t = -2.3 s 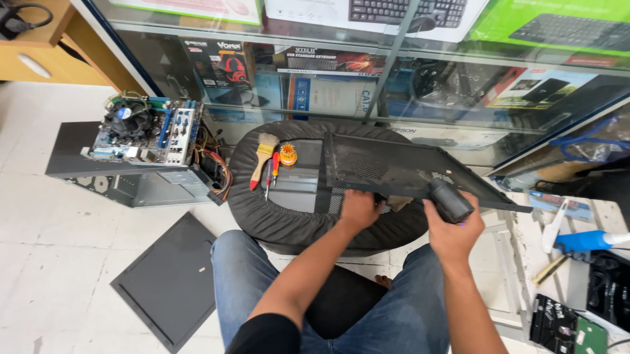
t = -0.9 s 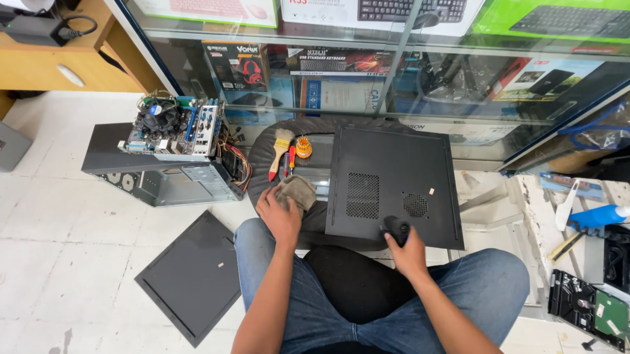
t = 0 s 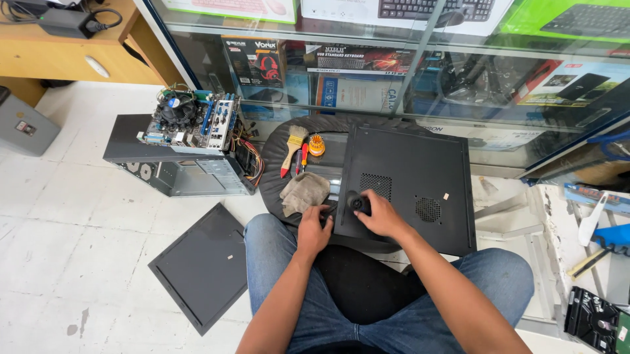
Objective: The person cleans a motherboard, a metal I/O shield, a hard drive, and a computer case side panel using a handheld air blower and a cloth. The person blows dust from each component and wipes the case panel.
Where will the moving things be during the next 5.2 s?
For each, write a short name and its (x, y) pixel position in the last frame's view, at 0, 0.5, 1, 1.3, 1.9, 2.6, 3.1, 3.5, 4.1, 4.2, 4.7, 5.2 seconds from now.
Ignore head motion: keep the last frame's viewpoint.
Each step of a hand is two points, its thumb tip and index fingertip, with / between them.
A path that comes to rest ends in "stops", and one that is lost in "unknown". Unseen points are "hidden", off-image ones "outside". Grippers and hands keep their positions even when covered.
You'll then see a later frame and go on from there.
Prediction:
black handheld air blower: (358, 205) (372, 234) (466, 220) (439, 210) (404, 246) (411, 209) (414, 206) (418, 207) (393, 210) (374, 206) (310, 189) (311, 187)
grey-brown cloth: (304, 192) (304, 192) (304, 192) (311, 184) (367, 189) (379, 144) (374, 171) (374, 171) (374, 171) (374, 171) (374, 171) (364, 170)
left hand: (329, 217)/(328, 208) (328, 211)/(325, 196) (355, 216)/(345, 202) (312, 199)/(301, 190) (359, 192)/(348, 183) (373, 150)/(365, 142) (369, 206)/(366, 193) (358, 221)/(354, 211) (352, 222)/(348, 214) (349, 222)/(343, 214) (339, 226)/(331, 227) (329, 212)/(324, 220)
right hand: (356, 212)/(362, 196) (375, 250)/(378, 226) (455, 229)/(470, 224) (431, 220)/(442, 216) (399, 259)/(400, 242) (406, 215)/(405, 213) (420, 207)/(408, 198) (415, 213)/(410, 203) (393, 212)/(391, 202) (377, 211)/(378, 199) (310, 200)/(319, 187) (368, 175)/(374, 164)

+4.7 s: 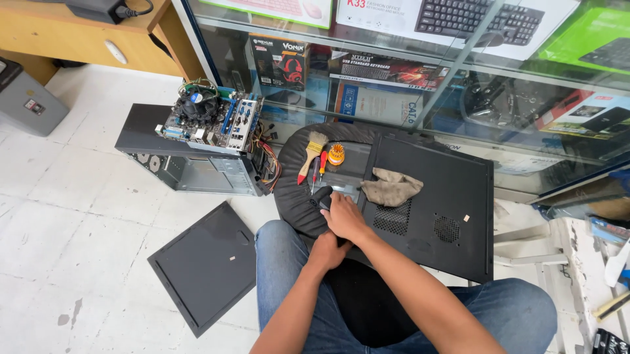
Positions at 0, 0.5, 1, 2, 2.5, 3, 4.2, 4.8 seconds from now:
grey-brown cloth: (392, 188) (382, 185) (380, 187) (383, 137) (396, 223) (387, 203) (463, 162) (415, 147)
left hand: (352, 242)/(343, 241) (342, 225)/(335, 233) (363, 231)/(355, 216) (355, 236)/(355, 217) (354, 235)/(356, 219) (353, 235)/(356, 219) (369, 206)/(370, 187) (366, 208)/(367, 187)
right hand: (324, 212)/(333, 198) (384, 190)/(392, 180) (385, 196)/(388, 190) (376, 155)/(381, 148) (404, 245)/(404, 233) (386, 220)/(393, 209) (463, 172)/(474, 171) (419, 163)/(424, 156)

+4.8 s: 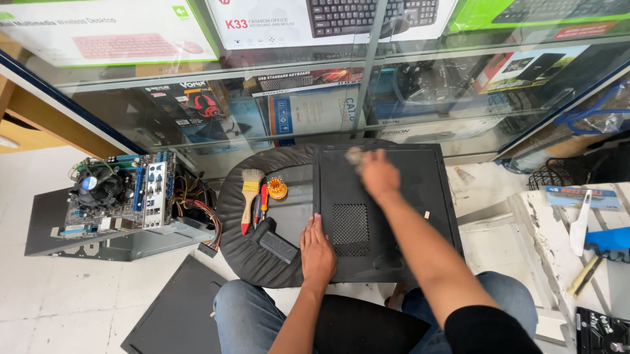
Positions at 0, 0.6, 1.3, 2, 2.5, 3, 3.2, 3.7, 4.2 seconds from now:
grey-brown cloth: (356, 157) (319, 158) (399, 143) (356, 218) (394, 172) (429, 166) (440, 185) (472, 147) (505, 126)
right hand: (366, 171)/(370, 161) (320, 169)/(326, 162) (399, 148)/(402, 149) (358, 235)/(362, 223) (405, 174)/(407, 168) (431, 173)/(434, 167) (440, 201)/(441, 188) (486, 146)/(486, 142) (511, 125)/(512, 119)

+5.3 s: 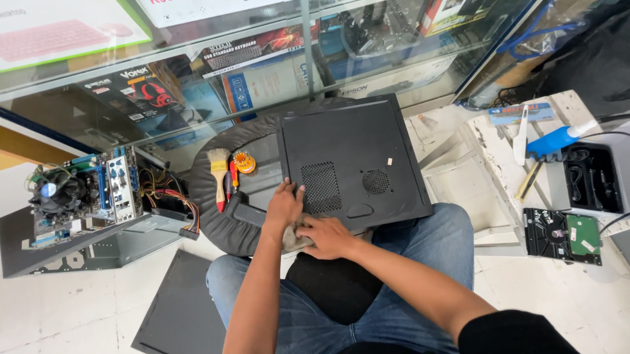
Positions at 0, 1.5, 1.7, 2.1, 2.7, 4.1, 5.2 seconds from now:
grey-brown cloth: (297, 235) (302, 207) (300, 222) (292, 188) (300, 200) (279, 111) (346, 115)
left hand: (303, 188)/(295, 185) (286, 204)/(286, 181) (286, 204)/(287, 181) (284, 202)/(285, 182) (285, 203)/(284, 181) stops
right hand: (305, 246)/(297, 233) (301, 227)/(298, 220) (305, 236)/(301, 236) (299, 195)/(294, 191) (307, 197)/(307, 193) (289, 129)/(280, 115) (347, 130)/(351, 125)

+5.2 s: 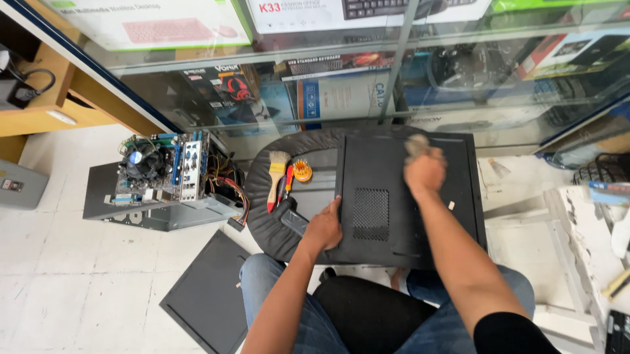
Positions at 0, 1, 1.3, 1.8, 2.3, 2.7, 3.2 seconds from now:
black vented case side panel: (407, 199) (408, 203) (408, 199) (445, 199) (440, 135) (373, 186) (374, 197)
grey-brown cloth: (417, 147) (433, 269) (464, 263) (543, 310) (467, 318) (447, 290) (424, 199)
left hand: (335, 225)/(338, 197) (373, 253)/(370, 229) (393, 271)/(395, 263) (426, 220)/(427, 213) (404, 70)/(389, 59) (353, 135)/(344, 122) (359, 146)/(355, 148)
right hand: (415, 162)/(420, 157) (450, 272)/(446, 264) (479, 264)/(478, 256) (566, 323)/(577, 306) (494, 321)/(487, 304) (471, 286)/(472, 271) (466, 191)/(480, 173)

